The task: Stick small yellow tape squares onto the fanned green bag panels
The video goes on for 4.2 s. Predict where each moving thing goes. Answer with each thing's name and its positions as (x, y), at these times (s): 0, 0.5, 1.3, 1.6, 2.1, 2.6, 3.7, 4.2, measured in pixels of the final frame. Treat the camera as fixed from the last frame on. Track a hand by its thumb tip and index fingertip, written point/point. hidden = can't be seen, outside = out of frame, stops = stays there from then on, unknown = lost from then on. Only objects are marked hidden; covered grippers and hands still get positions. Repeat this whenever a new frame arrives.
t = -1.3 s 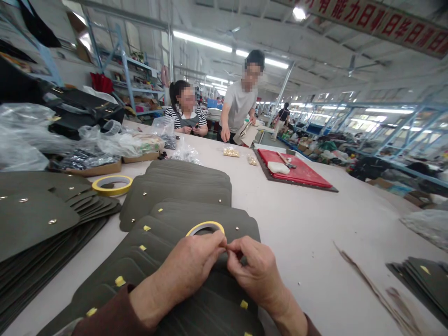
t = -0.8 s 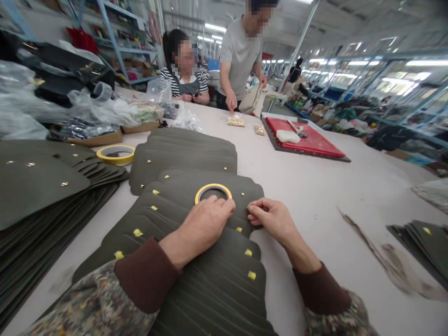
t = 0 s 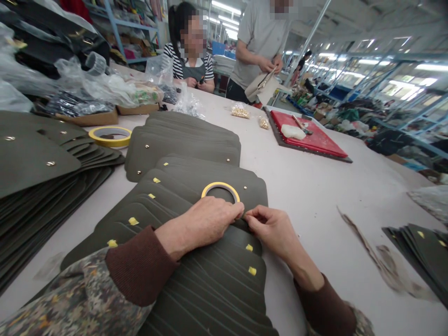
yellow tape roll: (221, 196) (219, 196) (219, 190) (220, 191) (220, 187) (215, 188) (212, 174) (218, 184)
left hand: (230, 216)/(234, 219) (230, 217)/(234, 220) (233, 208)/(244, 185) (234, 208)/(241, 198) (237, 197)/(237, 206) (232, 204)/(233, 206) (228, 190)/(231, 189) (230, 199)/(232, 203)
right hand: (250, 218)/(245, 222) (251, 214)/(250, 214) (251, 209)/(244, 201) (246, 208)/(238, 210) (247, 199)/(243, 202) (248, 198)/(244, 199) (257, 194)/(251, 193) (260, 193)/(254, 188)

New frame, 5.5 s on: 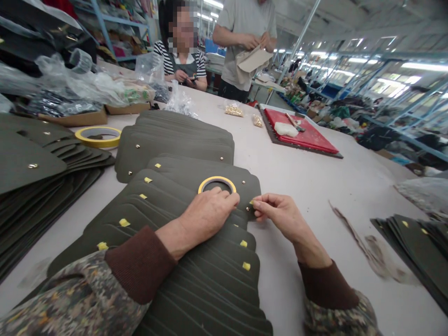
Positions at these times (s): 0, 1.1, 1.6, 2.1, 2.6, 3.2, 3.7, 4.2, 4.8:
yellow tape roll: (217, 189) (219, 192) (222, 191) (222, 190) (216, 189) (215, 189) (207, 184) (203, 177) (209, 184)
small yellow tape square: (252, 203) (245, 212) (248, 216) stops
left hand: (233, 206)/(232, 209) (236, 209)/(236, 213) (234, 204)/(246, 185) (233, 203)/(238, 200) (231, 206)/(230, 208) (232, 207)/(229, 209) (226, 196)/(227, 200) (222, 189)/(223, 191) (225, 199)/(223, 204)
right hand: (252, 203)/(251, 205) (251, 213)/(249, 215) (254, 206)/(248, 201) (248, 206)/(241, 208) (250, 191)/(248, 193) (245, 189)/(246, 186) (247, 188)/(244, 190) (251, 194)/(248, 196) (249, 192)/(250, 194)

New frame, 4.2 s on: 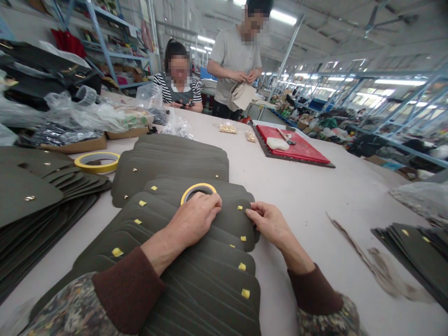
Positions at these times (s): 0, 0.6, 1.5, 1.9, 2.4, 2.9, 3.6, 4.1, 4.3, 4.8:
yellow tape roll: (199, 197) (204, 205) (204, 204) (206, 202) (205, 202) (211, 209) (224, 211) (216, 211) stops
small yellow tape square: hidden hidden hidden hidden hidden hidden (245, 213) (245, 228) stops
left hand: (218, 208)/(219, 211) (220, 219)/(219, 225) (221, 218)/(219, 223) (221, 217)/(221, 222) (219, 217)/(221, 221) (225, 224)/(231, 209) (237, 225)/(237, 232) (229, 230)/(231, 234) (230, 229)/(232, 233) (234, 232)/(234, 237)
right hand: (247, 212)/(245, 214) (245, 210)/(246, 212) (244, 243)/(234, 221) (252, 221)/(257, 208) (245, 205)/(246, 199) (236, 224)/(226, 222) (247, 216)/(246, 219) (247, 226)/(245, 231) (247, 227)/(245, 232) (248, 228)/(247, 235)

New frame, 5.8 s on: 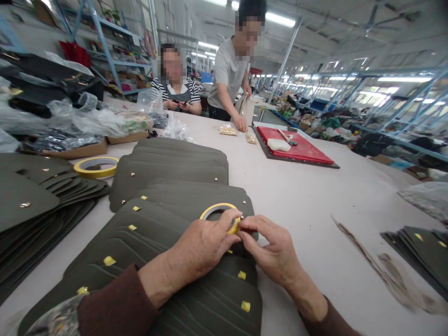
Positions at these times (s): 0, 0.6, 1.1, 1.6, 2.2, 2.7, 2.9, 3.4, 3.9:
yellow tape roll: (220, 217) (216, 210) (212, 212) (211, 211) (201, 202) (217, 206) (218, 210) (218, 212) (218, 216)
left hand: (232, 236)/(239, 217) (233, 232)/(233, 240) (227, 230)/(227, 235) (228, 228)/(228, 234) (219, 217)/(223, 214) (227, 220)/(234, 217) (229, 225)/(241, 215) (229, 229)/(238, 218) (234, 230)/(235, 239)
right hand: (245, 233)/(239, 229) (243, 225)/(241, 228) (241, 216)/(240, 220) (244, 216)/(243, 222) (252, 216)/(247, 214) (252, 211)/(250, 209) (245, 223)/(238, 216) (243, 226)/(237, 227) (247, 218)/(245, 220)

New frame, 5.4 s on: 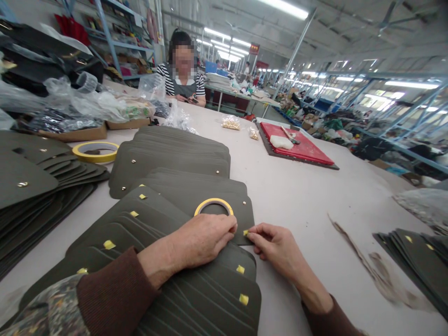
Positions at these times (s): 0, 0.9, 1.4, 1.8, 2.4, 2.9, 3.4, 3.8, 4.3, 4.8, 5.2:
yellow tape roll: (214, 212) (218, 208) (216, 203) (208, 203) (207, 208) (201, 199) (198, 195) (197, 196) (205, 198) (210, 191) (210, 200)
small yellow tape square: (246, 232) (243, 239) (242, 243) (242, 243) (242, 243) (242, 243) hidden hidden hidden hidden hidden
small yellow tape square: hidden hidden (247, 209) (242, 212) (242, 211) (235, 240) stops
left hand: (228, 235)/(230, 239) (229, 226)/(238, 215) (231, 220)/(230, 227) (224, 222)/(223, 226) (225, 227)/(222, 230) (221, 215)/(220, 220) (218, 212)/(218, 213) (216, 211)/(217, 213) (220, 216)/(221, 218) (220, 207)/(223, 211) (219, 213)/(228, 198)
right hand: (249, 234)/(247, 239) (243, 226)/(236, 229) (247, 211)/(246, 214) (242, 211)/(241, 214) (243, 211)/(241, 218) (250, 209)/(249, 204) (241, 215)/(246, 207) (236, 216)/(236, 226) (236, 214)/(245, 197) (247, 205)/(249, 197) (232, 218)/(226, 209)

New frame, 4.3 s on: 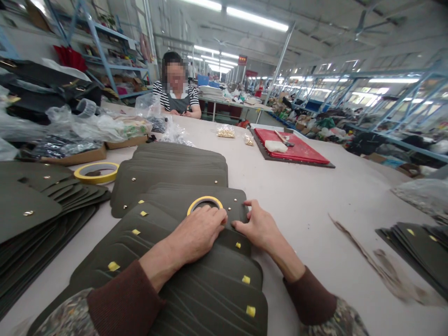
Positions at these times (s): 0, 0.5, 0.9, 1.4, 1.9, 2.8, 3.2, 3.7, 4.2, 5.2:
yellow tape roll: (205, 209) (209, 201) (210, 211) stops
small yellow tape square: hidden hidden hidden hidden (229, 221) (242, 226) stops
left hand: (221, 226)/(222, 228) (220, 217)/(223, 220) (220, 223)/(228, 207) (222, 225)/(229, 212) (223, 222)/(224, 230) (229, 232)/(228, 234) (229, 229)/(230, 232) (227, 230)/(228, 234) stops
right hand: (237, 222)/(244, 204) (247, 211)/(248, 204) (233, 227)/(226, 219) (234, 224)/(227, 225) (237, 226)/(231, 228) (243, 226)/(243, 230) (247, 223)/(249, 221) (249, 218)/(248, 216) (246, 222)/(249, 216) (243, 223)/(248, 217)

